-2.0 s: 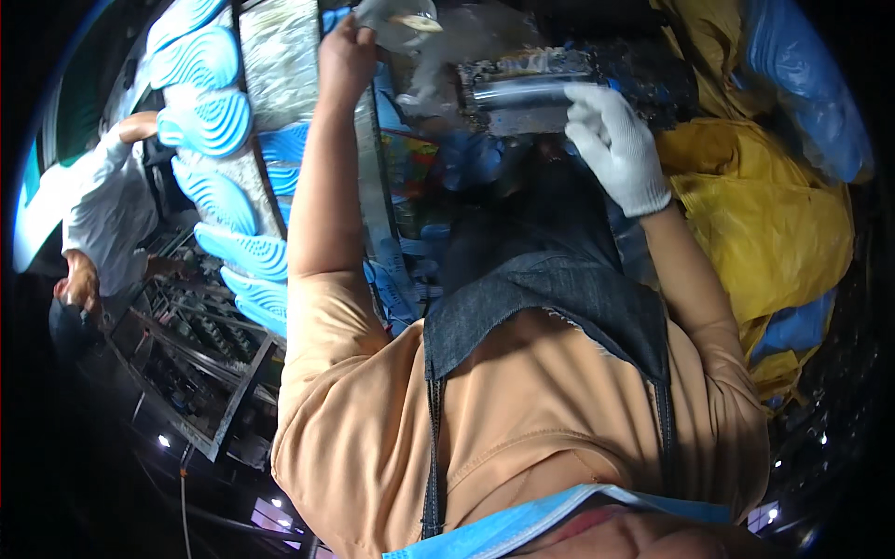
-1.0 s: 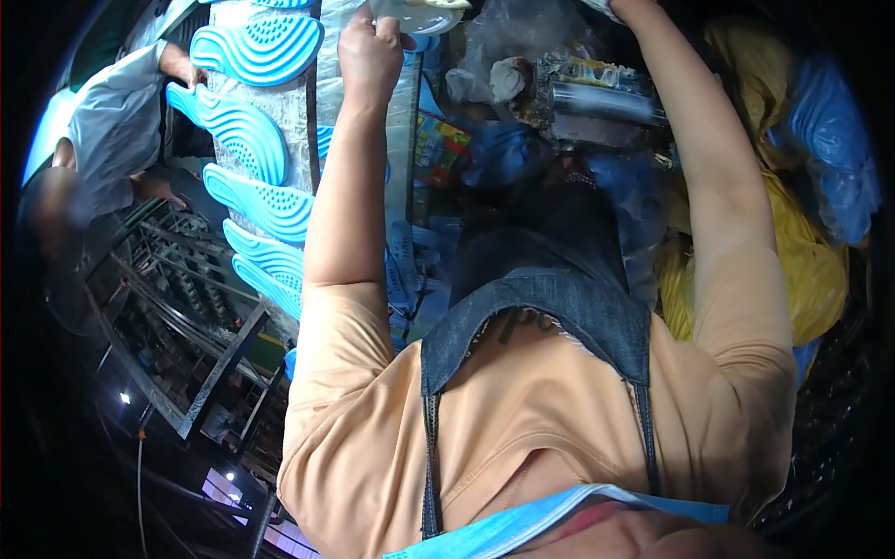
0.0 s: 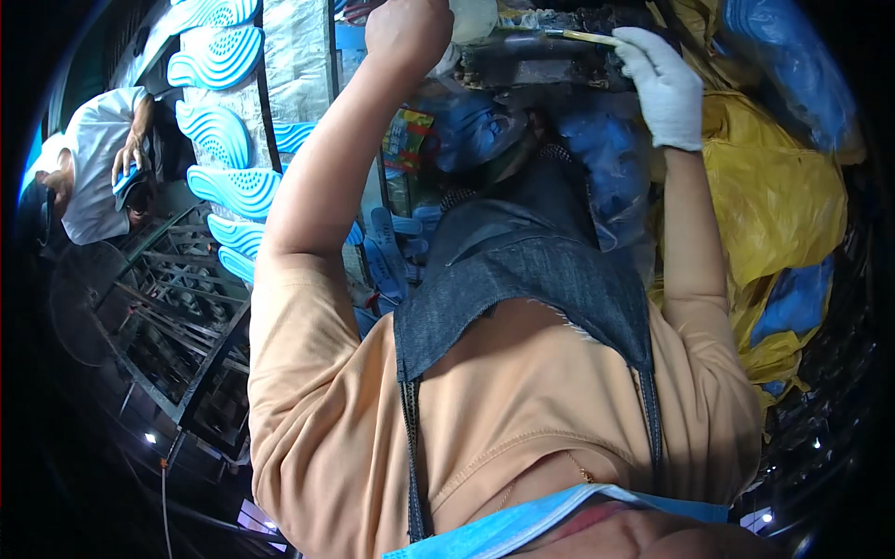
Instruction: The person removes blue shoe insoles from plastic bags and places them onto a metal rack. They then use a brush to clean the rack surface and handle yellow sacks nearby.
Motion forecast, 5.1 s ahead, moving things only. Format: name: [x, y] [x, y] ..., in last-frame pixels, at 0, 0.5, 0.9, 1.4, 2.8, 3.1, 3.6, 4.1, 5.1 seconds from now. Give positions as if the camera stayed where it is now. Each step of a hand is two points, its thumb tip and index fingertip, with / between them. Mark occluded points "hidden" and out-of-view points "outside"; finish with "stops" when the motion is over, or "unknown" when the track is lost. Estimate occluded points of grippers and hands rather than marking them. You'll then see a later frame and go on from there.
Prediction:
translucent plastic cup: [473, 18] [505, 11] [474, 9] [417, 24] [453, 5] [467, 3] [486, 6] [460, 5] [421, 17]
small wooden-handled brush: [582, 36] [577, 51] [555, 51] [545, 62] [563, 22] [526, 16] [555, 19] [530, 18] [531, 24]
left hand: [434, 3]/outside outside outside [383, 23]/[375, 3] outside outside outside outside [390, 13]/outside
right hand: [620, 47]/[619, 31] [605, 78]/[603, 60] [591, 79]/[587, 60] [561, 88]/[555, 72] [579, 19]/[570, 13] [551, 11]/[541, 13] [563, 13]/[556, 15] [544, 12]/[535, 14] [550, 11]/[540, 7]

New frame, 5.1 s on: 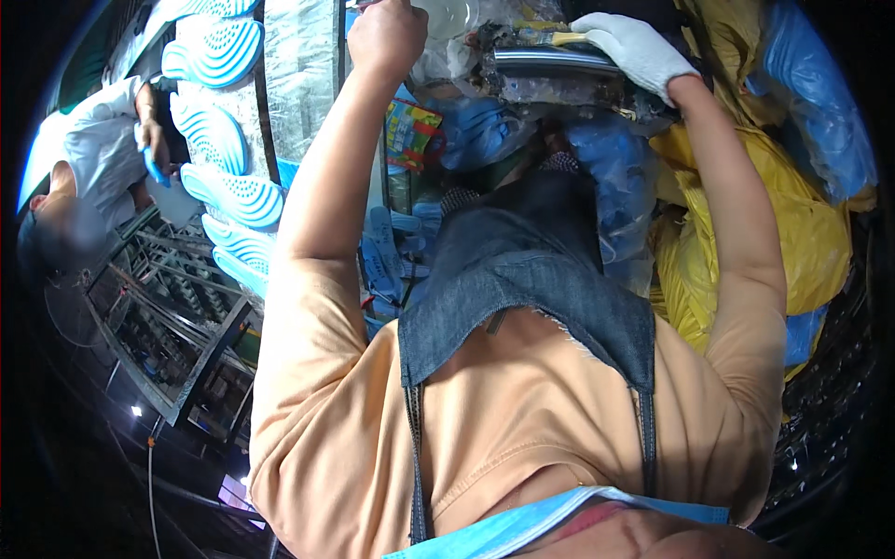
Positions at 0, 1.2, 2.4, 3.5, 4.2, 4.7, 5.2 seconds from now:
translucent plastic cup: [443, 17] [493, 12] [464, 12] outside outside outside [515, 11]
small wooden-handled brush: [562, 38] [548, 32] [556, 28] hidden hidden [572, 28] [603, 59]
left hand: [410, 9]/outside outside [429, 3]/outside outside outside outside [477, 0]/outside
right hand: [586, 28]/[574, 20] [574, 27]/[562, 21] [587, 31]/[576, 26] [546, 12]/[533, 2] [568, 45]/[560, 40] [608, 36]/[595, 25] [636, 72]/[625, 57]

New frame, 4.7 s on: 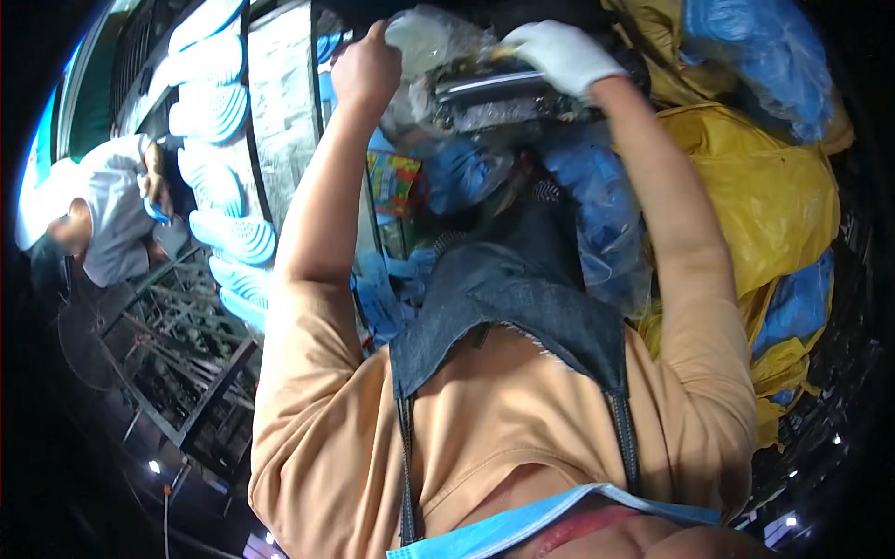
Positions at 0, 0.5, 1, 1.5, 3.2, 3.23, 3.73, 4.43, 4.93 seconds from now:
translucent plastic cup: [415, 42] [448, 50] [477, 53] [435, 52] [382, 90] [383, 90] [397, 86] [434, 55] [412, 51]
small wooden-handled brush: [499, 52] [528, 71] [529, 71] [519, 50] [485, 57] [484, 63] [470, 62] [509, 59] [483, 62]
left hand: [390, 47]/[386, 24] [414, 48]/[411, 24] [440, 40]/[445, 25] [405, 51]/[400, 26] [359, 100]/[349, 83] [359, 101]/[349, 84] [371, 88]/[369, 75] [398, 49]/[399, 34] [389, 51]/[383, 31]
right hand: [530, 50]/[520, 43] [558, 73]/[548, 64] [555, 75]/[545, 64] [542, 48]/[533, 39] [502, 51]/[495, 47] [505, 51]/[498, 48] [502, 52]/[493, 45] [530, 52]/[523, 46] [505, 57]/[494, 52]

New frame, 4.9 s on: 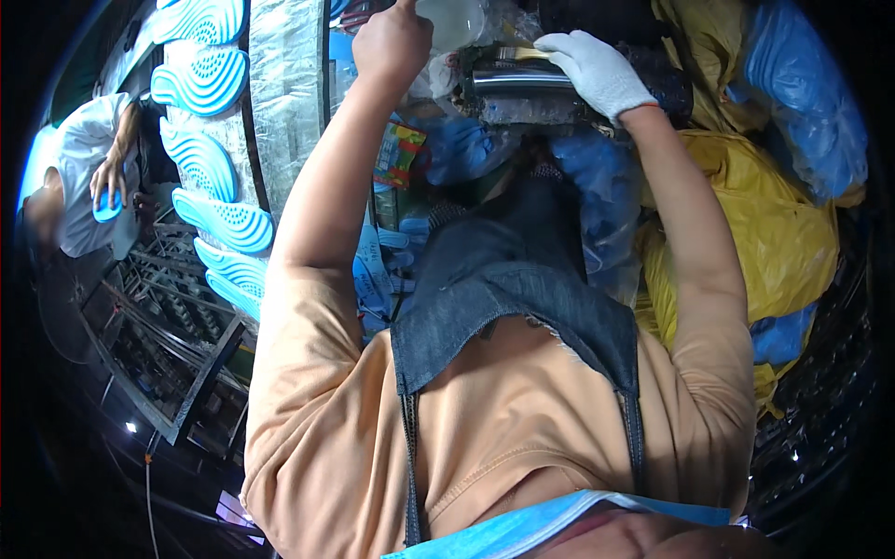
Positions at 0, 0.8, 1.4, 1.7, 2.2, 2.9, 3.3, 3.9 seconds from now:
translucent plastic cup: [446, 24] [398, 44] [403, 43] [433, 38] [470, 20] [369, 1] outside [386, 1]
small wooden-handled brush: [527, 53] [580, 26] [655, 93] hidden hidden hidden outside outside
left hand: [419, 20]/outside [368, 54]/[357, 32] [357, 54]/[355, 29] [378, 45]/[383, 23] [414, 33]/[421, 15] [336, 15]/[341, 6] [360, 9]/[357, 9] [392, 30]/[380, 26]
right hand: [554, 53]/[540, 44] [594, 42]/[587, 32] [684, 109]/[670, 93] [714, 111]/[702, 84] [491, 70]/[508, 51] [583, 179]/[594, 134] [651, 204]/[653, 175] [643, 201]/[646, 174]

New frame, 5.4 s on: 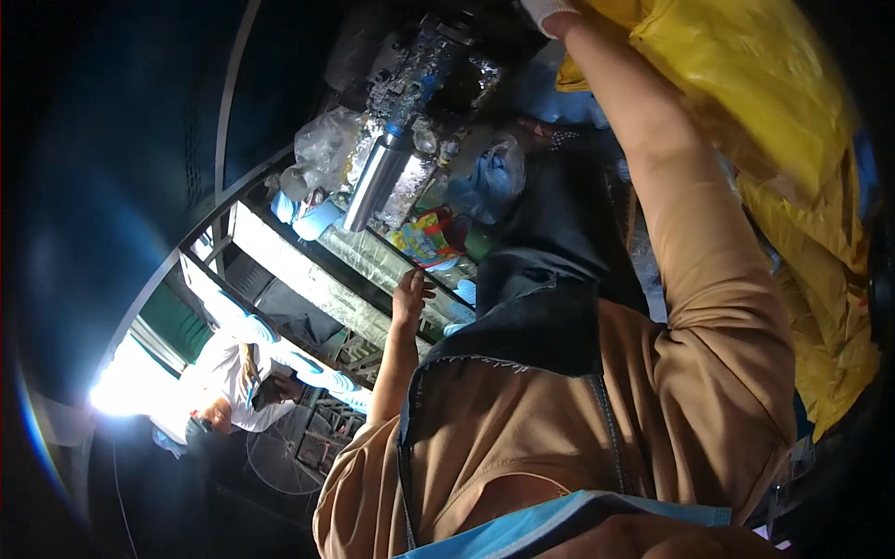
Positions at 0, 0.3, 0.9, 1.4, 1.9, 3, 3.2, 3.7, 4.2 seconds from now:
left hand: [418, 271]/[423, 270] [426, 280]/[429, 279] [431, 283]/[433, 280] [433, 296]/[437, 292] [434, 292]/[438, 288] [418, 281]/[420, 275] [418, 280]/[419, 274] [427, 292]/[428, 285] [419, 280]/[420, 272]
right hand: outside outside [536, 82]/[528, 64] [473, 95]/[458, 96] [474, 96]/[458, 94] [474, 130]/[468, 115] [460, 125]/[463, 100] [481, 104]/[467, 92] [454, 130]/[457, 106]

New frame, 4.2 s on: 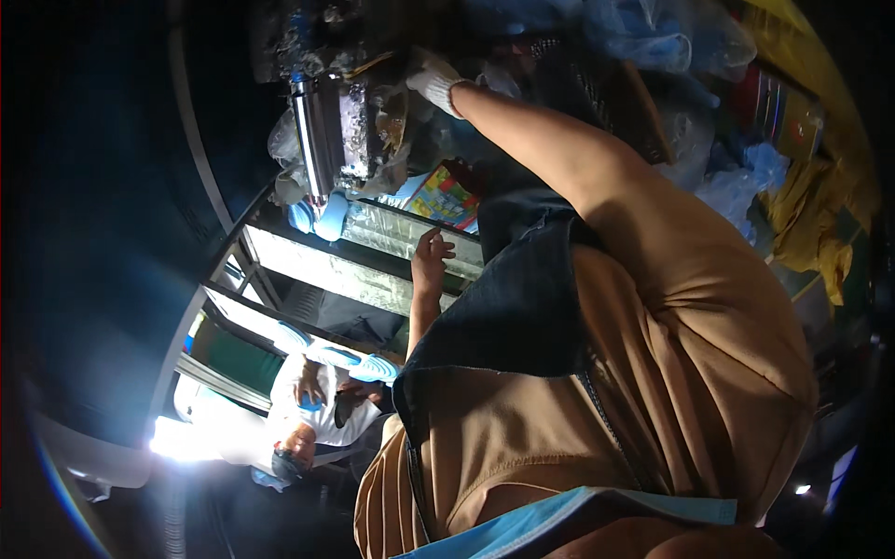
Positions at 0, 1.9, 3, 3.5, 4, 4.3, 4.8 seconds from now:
small red inner plug: hidden hidden hidden hidden [839, 138] [839, 150] [810, 158]
left hand: [438, 235]/[441, 228] [393, 156]/[405, 139] unknown
right hand: [406, 70]/[400, 49] [736, 148]/[732, 144] unknown

